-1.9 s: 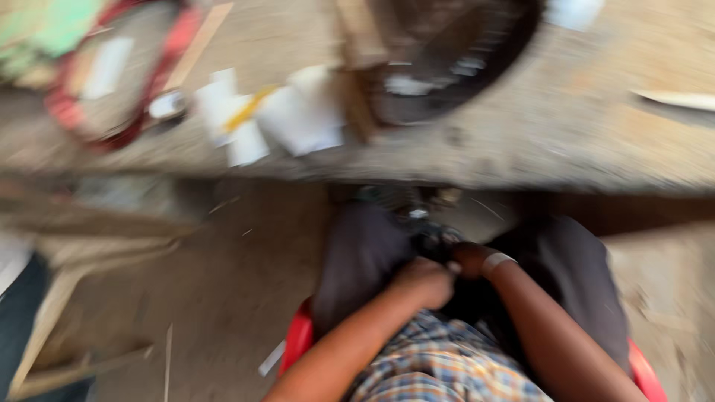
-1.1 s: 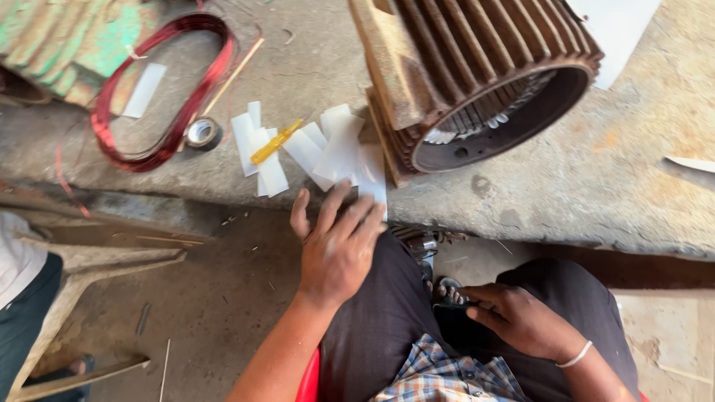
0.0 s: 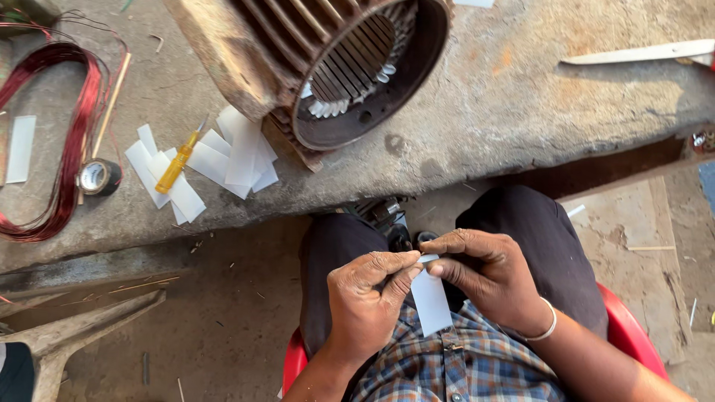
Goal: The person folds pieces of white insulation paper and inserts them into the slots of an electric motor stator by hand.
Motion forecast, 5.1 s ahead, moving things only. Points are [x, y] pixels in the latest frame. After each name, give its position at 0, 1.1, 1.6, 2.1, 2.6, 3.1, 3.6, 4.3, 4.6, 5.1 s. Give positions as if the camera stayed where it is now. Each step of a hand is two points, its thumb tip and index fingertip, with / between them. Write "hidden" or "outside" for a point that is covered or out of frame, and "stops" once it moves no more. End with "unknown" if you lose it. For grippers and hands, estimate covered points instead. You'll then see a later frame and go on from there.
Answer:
white insulation paper strip: [430, 296] [428, 275] [430, 292] [435, 286] [438, 284] [440, 287] [459, 268] [443, 307] [442, 302] [447, 309]
left hand: [418, 268]/[415, 253] [427, 271]/[424, 266] [436, 279]/[434, 276] [431, 266]/[433, 263] [437, 276]/[439, 274] [435, 281]/[435, 279] [407, 275]/[407, 263] [435, 280]/[431, 265] [434, 277]/[431, 265] [443, 279]/[440, 270]
right hand: [433, 268]/[427, 252] [443, 273]/[441, 266] [451, 272]/[444, 271] [454, 270]/[446, 270] [455, 257]/[443, 258] [457, 265]/[451, 265] [462, 249]/[471, 225] [445, 281]/[445, 276] [448, 276]/[441, 263] [453, 277]/[451, 274]

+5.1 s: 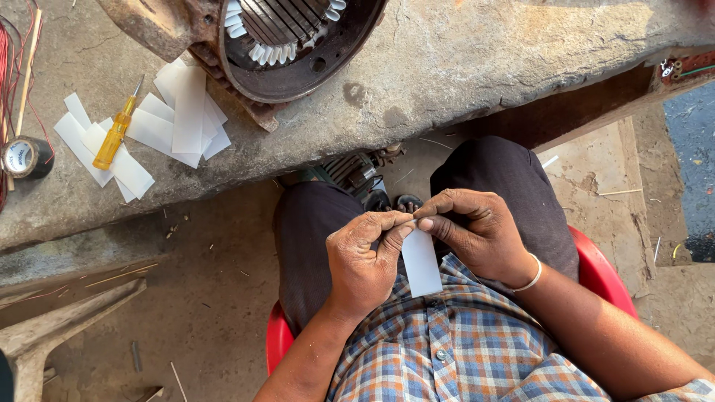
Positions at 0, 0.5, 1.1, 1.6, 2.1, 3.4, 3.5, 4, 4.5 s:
white insulation paper strip: [421, 259] [419, 244] [412, 243] [419, 245] [424, 248] [579, 29] [593, 19] [588, 23] [588, 23]
left hand: [412, 225]/[409, 217] [411, 225]/[409, 217] [405, 223]/[409, 219] [409, 220]/[414, 218] [416, 237]/[418, 238] [621, 104]/[611, 51] [614, 110]/[626, 44] [586, 87]/[625, 42] [581, 89]/[625, 43]
right hand: [424, 224]/[421, 222] [424, 218]/[420, 215] [430, 217]/[419, 223] [435, 215]/[427, 220] [432, 220]/[426, 221] [677, 48]/[670, 27] [666, 51]/[657, 36] [655, 63]/[643, 46] [665, 31]/[654, 16]

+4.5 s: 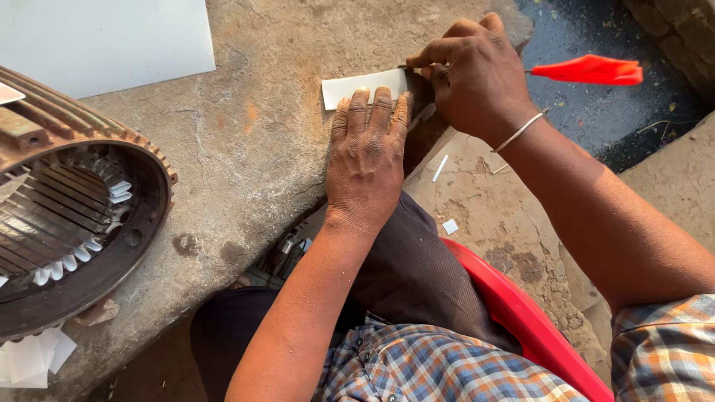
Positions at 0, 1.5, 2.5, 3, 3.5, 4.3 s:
white insulation paper strip: [364, 88] [367, 82] [362, 87] [358, 88] [365, 85] [373, 253]
red-handled scissors: [523, 71] [526, 76] [518, 88] [519, 77] [527, 80] [393, 93]
left hand: [390, 138]/[401, 92] [396, 141]/[391, 99] [405, 151]/[402, 95] [379, 137]/[395, 92] [385, 135]/[384, 86] [360, 277]/[360, 260]
right hand: [429, 66]/[415, 59] [429, 74]/[414, 60] [434, 98]/[414, 87] [426, 68]/[411, 62] [427, 80]/[412, 75] [331, 115]/[301, 101]

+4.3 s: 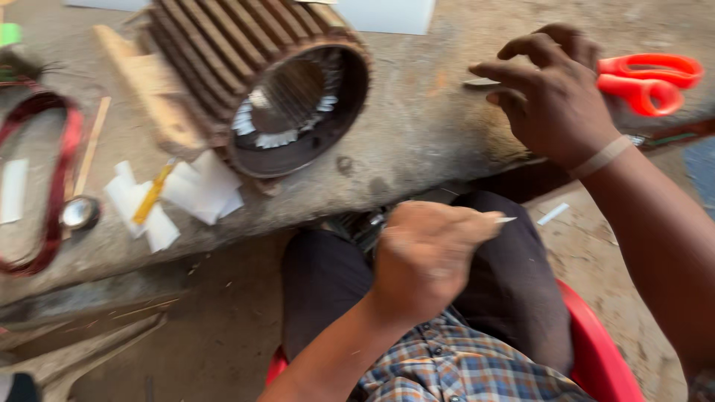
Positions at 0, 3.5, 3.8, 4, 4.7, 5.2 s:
white insulation paper strip: hidden [113, 259] [113, 259] [113, 259] [123, 266] [275, 356]
left hand: [476, 238]/[489, 220] [341, 289]/[328, 255] [333, 289]/[324, 262] [256, 294]/[252, 286] [136, 284]/[129, 275] [275, 324]/[267, 317]

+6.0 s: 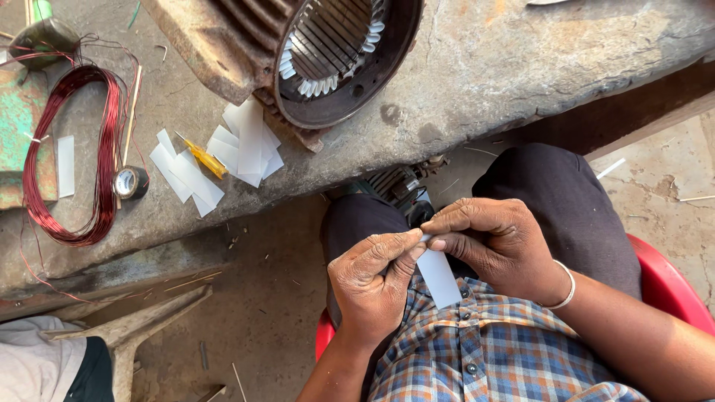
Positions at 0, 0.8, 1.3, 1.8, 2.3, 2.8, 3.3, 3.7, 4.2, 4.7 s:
white insulation paper strip: [438, 274] [441, 258] [440, 254] [448, 254] [446, 256] [449, 249] [459, 260] [479, 212] [452, 268] [456, 266]
left hand: [421, 247]/[416, 234] [431, 234]/[425, 228] [430, 233]/[429, 229] [434, 236]/[435, 229] [427, 227]/[429, 219] [428, 232]/[430, 226] [439, 239]/[438, 237] [422, 239]/[422, 236] [440, 236]/[436, 221] [443, 237]/[440, 225]
right hand: [434, 245]/[427, 227] [439, 232]/[441, 225] [449, 226]/[439, 234] [454, 224]/[441, 226] [453, 220]/[443, 228] [453, 214]/[445, 226] [453, 201]/[438, 213] [478, 195]/[487, 164] [452, 238]/[447, 228] [455, 237]/[449, 224]

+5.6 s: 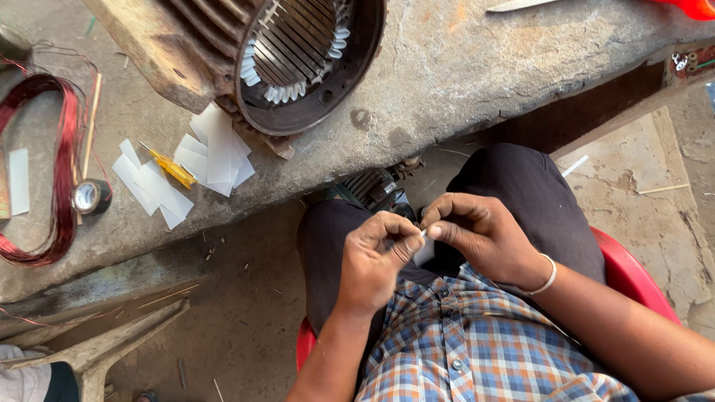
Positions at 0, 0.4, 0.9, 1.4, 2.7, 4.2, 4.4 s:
white insulation paper strip: [423, 248] [429, 249] [438, 251] [442, 237] [571, 38] [587, 43] [588, 54]
red-handled scissors: [525, 3] [525, 3] [525, 3] [525, 3] outside outside outside
left hand: [418, 235]/[416, 231] [416, 233]/[417, 228] [419, 230]/[422, 225] [428, 224]/[425, 220] [582, 99]/[618, 49] [606, 100]/[614, 74] [545, 69]/[550, 69]
right hand: [430, 231]/[427, 229] [434, 222]/[426, 227] [439, 223]/[433, 227] [450, 235]/[451, 226] [643, 66]/[635, 55] [669, 66]/[666, 53] [683, 62]/[681, 55]

